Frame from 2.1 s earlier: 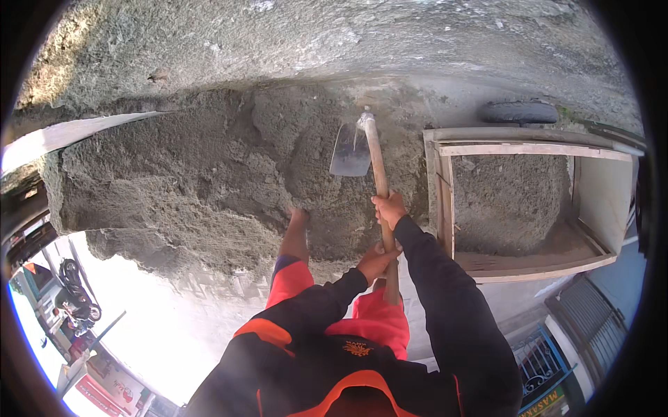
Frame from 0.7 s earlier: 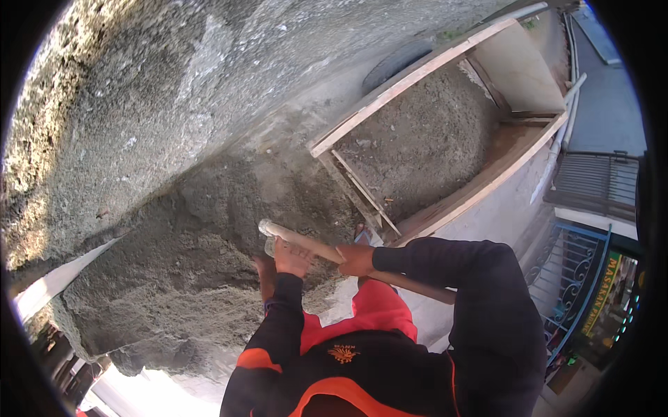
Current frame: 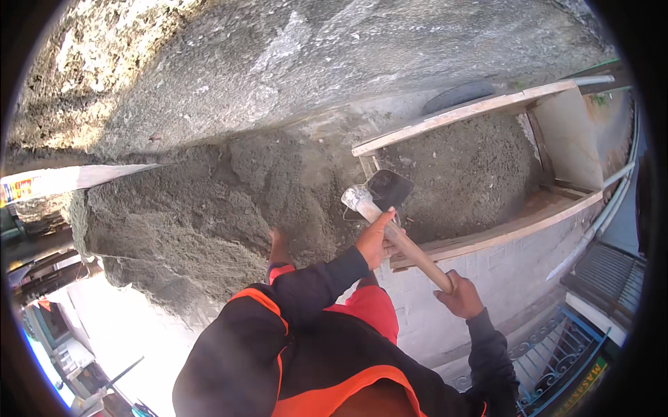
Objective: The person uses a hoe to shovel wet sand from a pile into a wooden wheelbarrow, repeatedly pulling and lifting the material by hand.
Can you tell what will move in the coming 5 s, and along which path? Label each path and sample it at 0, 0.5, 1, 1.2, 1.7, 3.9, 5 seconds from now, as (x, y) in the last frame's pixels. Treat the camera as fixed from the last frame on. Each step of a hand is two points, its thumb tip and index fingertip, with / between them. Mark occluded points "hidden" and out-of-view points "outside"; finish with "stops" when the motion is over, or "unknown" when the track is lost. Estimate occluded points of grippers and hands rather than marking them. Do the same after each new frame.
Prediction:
wooden-handled hoe: (388, 227) (323, 169) (246, 197) (245, 196) (279, 211) (223, 178) (364, 216)
left hand: (391, 211)/(396, 222) (313, 239)/(308, 233) (217, 240)/(214, 232) (225, 233)/(222, 226) (259, 216)/(275, 228) (195, 219)/(193, 212) (318, 186)/(344, 194)
right hand: (438, 294)/(450, 283) (320, 179)/(322, 183) (248, 202)/(254, 204) (251, 196)/(254, 202) (267, 210)/(274, 211) (225, 180)/(229, 184) (377, 246)/(381, 234)

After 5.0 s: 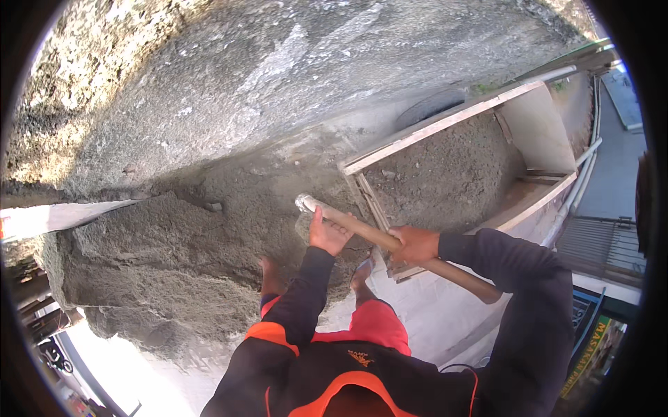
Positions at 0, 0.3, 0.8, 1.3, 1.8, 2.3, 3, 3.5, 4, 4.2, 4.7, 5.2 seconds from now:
wooden-handled hoe: (371, 232) (485, 203) (343, 221) (278, 182) (203, 219) (243, 236) (500, 192) (340, 222) (280, 175) (262, 165) (211, 209) (212, 220)
left hand: (317, 207)/(341, 213) (470, 183)/(477, 192) (357, 231)/(362, 239) (253, 236)/(247, 228) (203, 265)/(194, 260) (223, 248)/(244, 254) (491, 173)/(497, 184) (357, 238)/(364, 247) (254, 225)/(249, 219) (227, 194)/(226, 189) (193, 259)/(187, 251) (194, 258)/(203, 261)
right hand: (394, 258)/(393, 246) (535, 233)/(535, 220) (384, 276)/(391, 268) (274, 187)/(275, 189) (204, 228)/(209, 229) (234, 236)/(239, 238) (541, 225)/(540, 210) (381, 275)/(387, 267) (275, 178)/(276, 182) (255, 171)/(262, 168) (209, 213)/(214, 217) (211, 225)/(216, 226)

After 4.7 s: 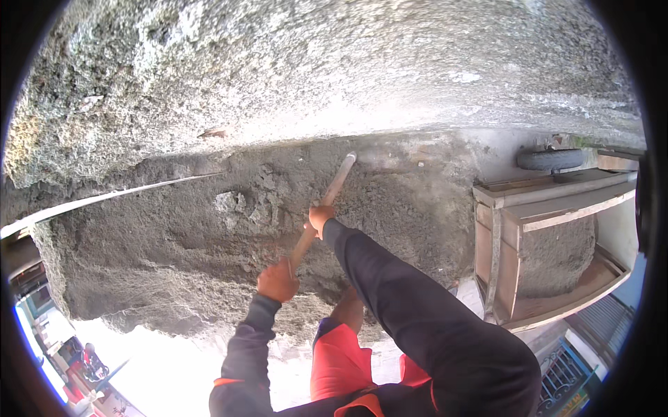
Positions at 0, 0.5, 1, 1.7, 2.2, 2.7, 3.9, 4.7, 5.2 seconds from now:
wooden-handled hoe: (326, 204) (359, 242) (528, 312) (577, 312) (460, 260) (398, 203) (559, 305) (477, 305) (452, 206)
left hand: (293, 279)/(283, 264) (348, 320)/(345, 313) (474, 259)/(482, 261) (589, 305)/(584, 309) (482, 325)/(472, 327) (378, 272)/(368, 257) (538, 273)/(534, 275) (479, 315)/(475, 316) (421, 257)/(413, 246)
right hand: (313, 204)/(315, 209) (338, 239)/(341, 238) (526, 331)/(525, 316) (575, 334)/(581, 326) (451, 286)/(452, 288) (390, 198)/(389, 206) (577, 334)/(577, 320) (487, 352)/(488, 347) (444, 199)/(441, 203)

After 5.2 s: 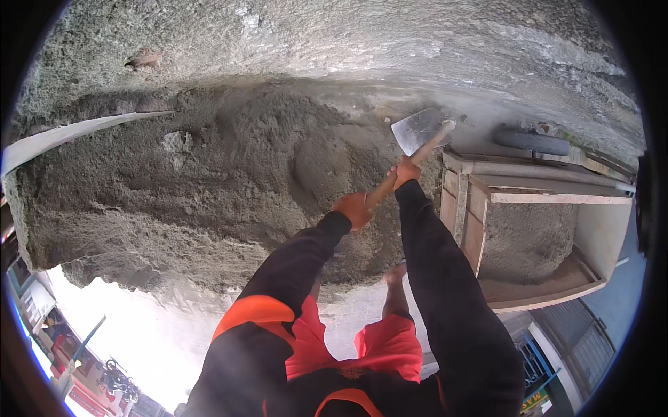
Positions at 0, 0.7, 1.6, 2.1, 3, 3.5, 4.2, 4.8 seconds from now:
wooden-handled hoe: (411, 163) (288, 172) (439, 278) (564, 323) (398, 159) (361, 223) (500, 292) (502, 324)
left hand: (369, 213)/(362, 200) (275, 255)/(261, 241) (391, 221)/(404, 230) (570, 309)/(566, 312) (370, 245)/(361, 237) (361, 301)/(353, 299) (477, 251)/(471, 254) (515, 301)/(506, 306)
right hand: (404, 155)/(401, 160) (276, 182)/(280, 184) (454, 313)/(455, 302) (568, 350)/(573, 346) (387, 158)/(386, 168) (346, 225)/(356, 228) (519, 332)/(523, 316) (502, 359)/(509, 349)

